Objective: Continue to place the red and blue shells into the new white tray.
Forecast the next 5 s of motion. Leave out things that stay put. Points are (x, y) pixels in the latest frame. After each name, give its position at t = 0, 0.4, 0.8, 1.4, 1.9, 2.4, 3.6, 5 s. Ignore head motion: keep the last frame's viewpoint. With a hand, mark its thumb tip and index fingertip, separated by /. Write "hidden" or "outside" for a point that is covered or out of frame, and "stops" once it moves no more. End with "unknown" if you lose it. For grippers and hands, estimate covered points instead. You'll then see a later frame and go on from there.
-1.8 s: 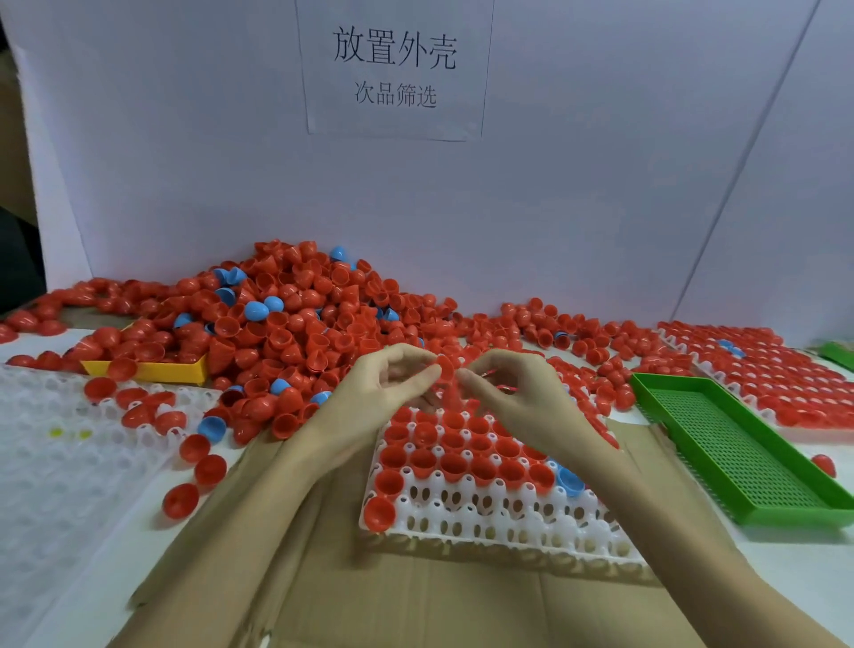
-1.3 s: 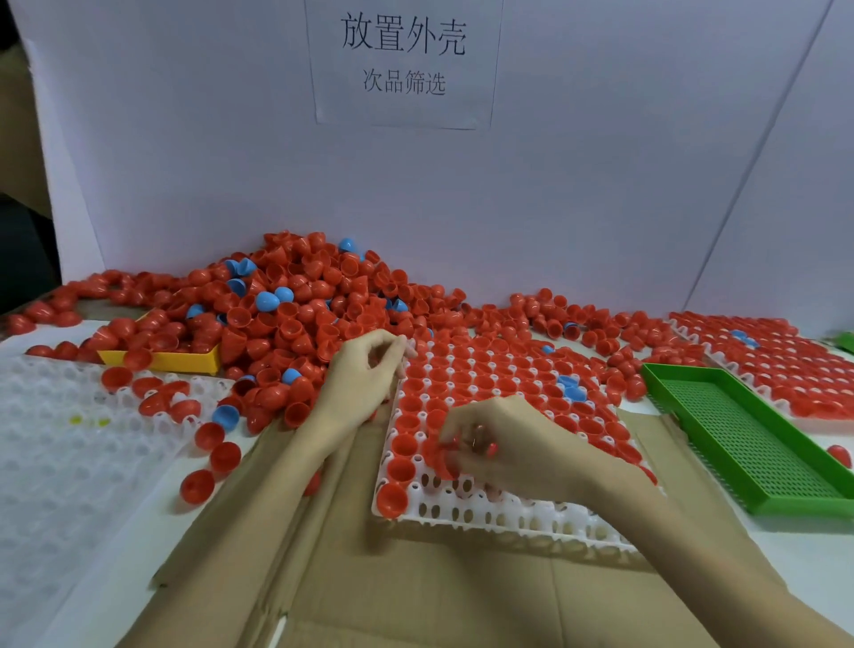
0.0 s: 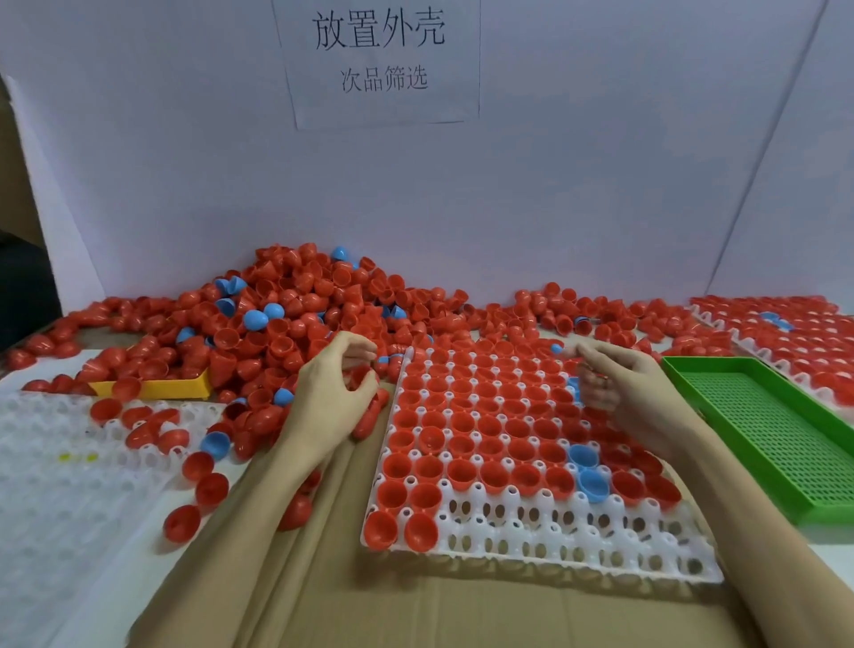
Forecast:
red shell: hidden hidden hidden hidden (419, 358) (472, 405) (463, 538) hidden
left hand: (369, 374)/(374, 352) (397, 345)/(408, 347) (364, 381)/(373, 374) (378, 334)/(391, 305) (425, 313)/(428, 312) (465, 345)/(495, 392) (399, 338)/(423, 380) (414, 369)/(398, 403)
right hand: (579, 347)/(557, 356) (574, 342)/(551, 346) (593, 344)/(570, 346) (605, 334)/(576, 350) (582, 351)/(560, 358) (505, 414)/(491, 393) (463, 523)/(463, 515) (528, 309)/(516, 296)

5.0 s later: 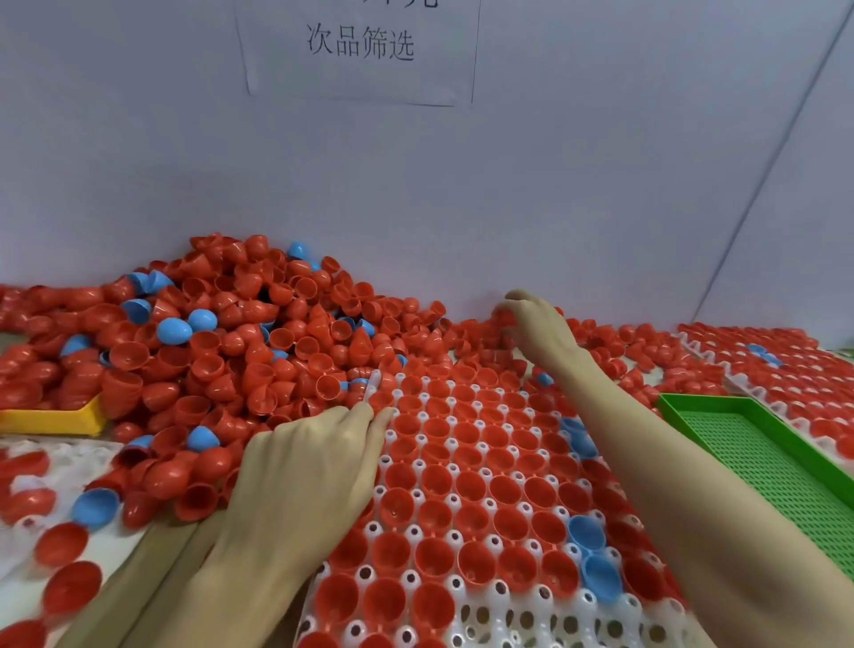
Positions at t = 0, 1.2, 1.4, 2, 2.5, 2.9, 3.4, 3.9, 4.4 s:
red shell: (504, 318) (496, 490) (504, 518) (483, 518) outside stops
red shell: hidden hidden hidden hidden hidden hidden hidden (563, 326) (504, 461)
left hand: (379, 413)/(355, 459) (443, 430)/(458, 408) (483, 480)/(478, 436) (488, 482)/(508, 474) (402, 402)/(420, 435) (383, 398)/(395, 433) (367, 410)/(343, 441) (372, 416)/(357, 443) (533, 515)/(498, 449)
right hand: (514, 328)/(500, 312) (489, 476)/(485, 470) (501, 502)/(497, 505) (515, 546)/(505, 529) outside/(474, 637) (521, 400)/(524, 413) (565, 351)/(558, 313) (563, 330)/(561, 332) (515, 451)/(511, 450)

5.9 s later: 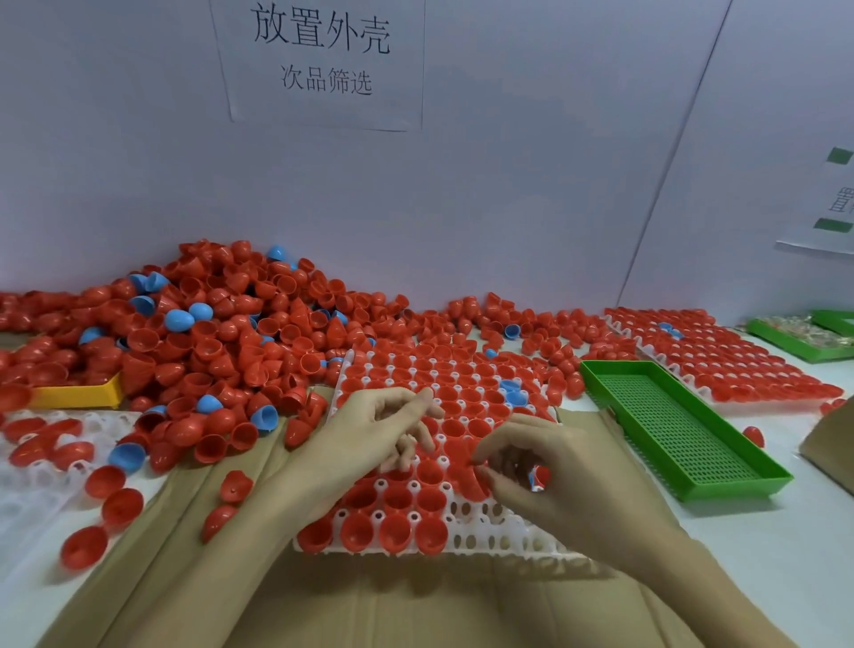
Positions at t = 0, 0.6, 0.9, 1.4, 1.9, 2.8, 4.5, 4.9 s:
red shell: (474, 481) (458, 540) stops
red shell: hidden hidden hidden hidden (541, 310) (440, 417) hidden hidden
left hand: (432, 388)/(447, 415) (416, 376)/(434, 416) (400, 371)/(418, 405) (388, 358)/(397, 393) (386, 367)/(403, 399) (432, 399)/(452, 415) unknown
right hand: (483, 474)/(477, 469) (457, 527)/(454, 519) (474, 408)/(475, 415) (581, 348)/(566, 321) (547, 312)/(544, 306) (449, 410)/(436, 389) (541, 338)/(523, 298) (531, 317)/(525, 314)

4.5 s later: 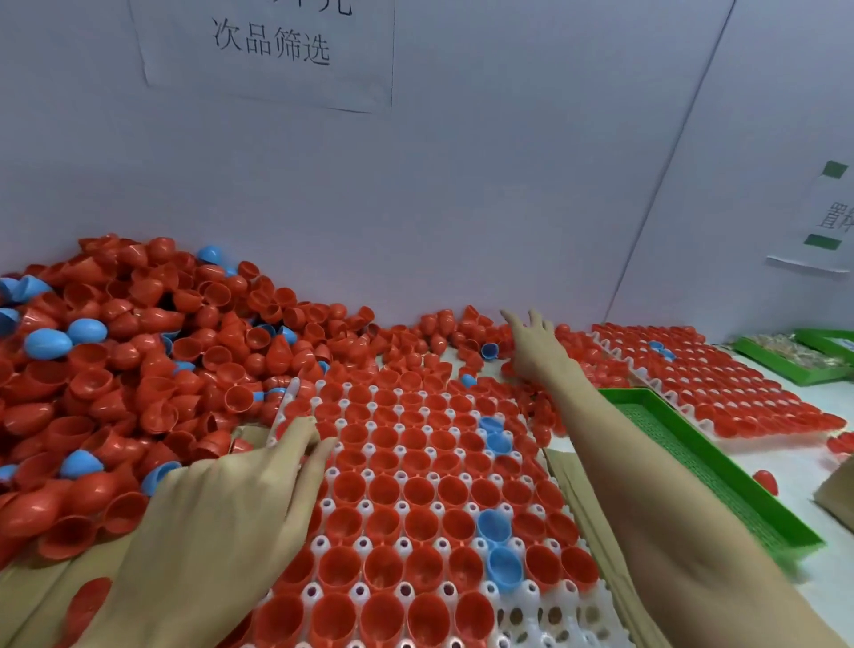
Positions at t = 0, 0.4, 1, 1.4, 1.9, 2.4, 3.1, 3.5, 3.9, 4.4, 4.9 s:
red shell: hidden (502, 342) (415, 442) (376, 480) (373, 483) (403, 532) outside stops
red shell: hidden hidden hidden hidden hidden hidden hidden hidden hidden (479, 346) (387, 459)
right hand: (525, 360)/(506, 313) (514, 336)/(507, 331) (414, 420)/(404, 418) (463, 401)/(448, 409) (445, 427)/(423, 414) (446, 565)/(415, 533) (517, 635)/(499, 614) (483, 423)/(486, 434) (479, 362)/(453, 334) (485, 339)/(479, 336) (401, 445)/(397, 443)

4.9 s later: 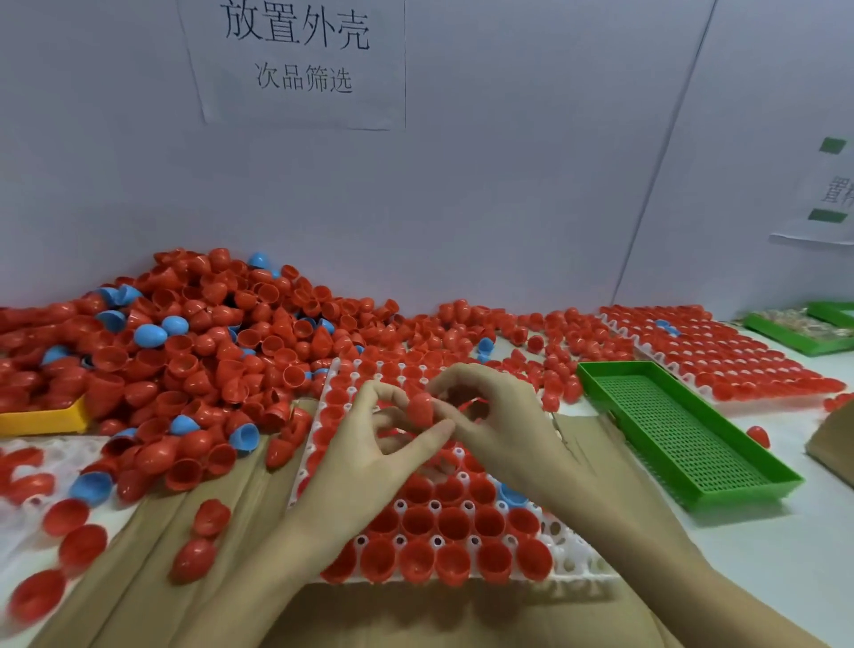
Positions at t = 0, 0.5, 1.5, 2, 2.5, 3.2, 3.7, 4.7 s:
red shell: (420, 409) (367, 411) (551, 488) (575, 563) stops
red shell: hidden hidden hidden hidden (488, 413) (444, 437) (448, 446) (603, 560)
left hand: (451, 421)/(422, 405) (367, 380)/(389, 405) (331, 348)/(390, 385) (318, 352)/(378, 397) (306, 350)/(365, 397) (458, 449)/(460, 406) (443, 410)/(463, 422) (304, 410)/(286, 435)
right hand: (431, 402)/(427, 400) (397, 326)/(404, 287) (548, 476)/(540, 463) (563, 554)/(556, 545) (488, 412)/(481, 400) (450, 435)/(458, 444) (477, 473)/(462, 455) (598, 544)/(579, 530)

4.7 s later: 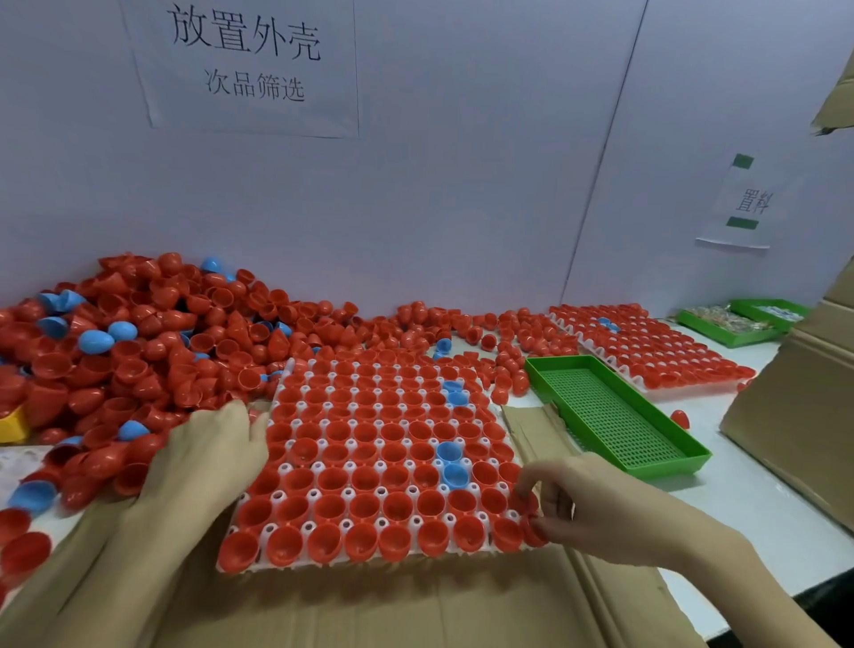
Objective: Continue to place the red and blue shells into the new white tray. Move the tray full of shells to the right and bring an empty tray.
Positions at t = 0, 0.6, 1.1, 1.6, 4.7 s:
white tray filled with shells: (382, 448) (382, 448) (389, 436) (390, 409) hidden
left hand: (259, 410)/(240, 435) (271, 423)/(259, 454) (291, 399)/(305, 423) (269, 377)/(282, 403) unknown
right hand: (532, 517)/(516, 506) (524, 511)/(520, 511) (513, 404)/(514, 440) (526, 365)/(494, 393) unknown

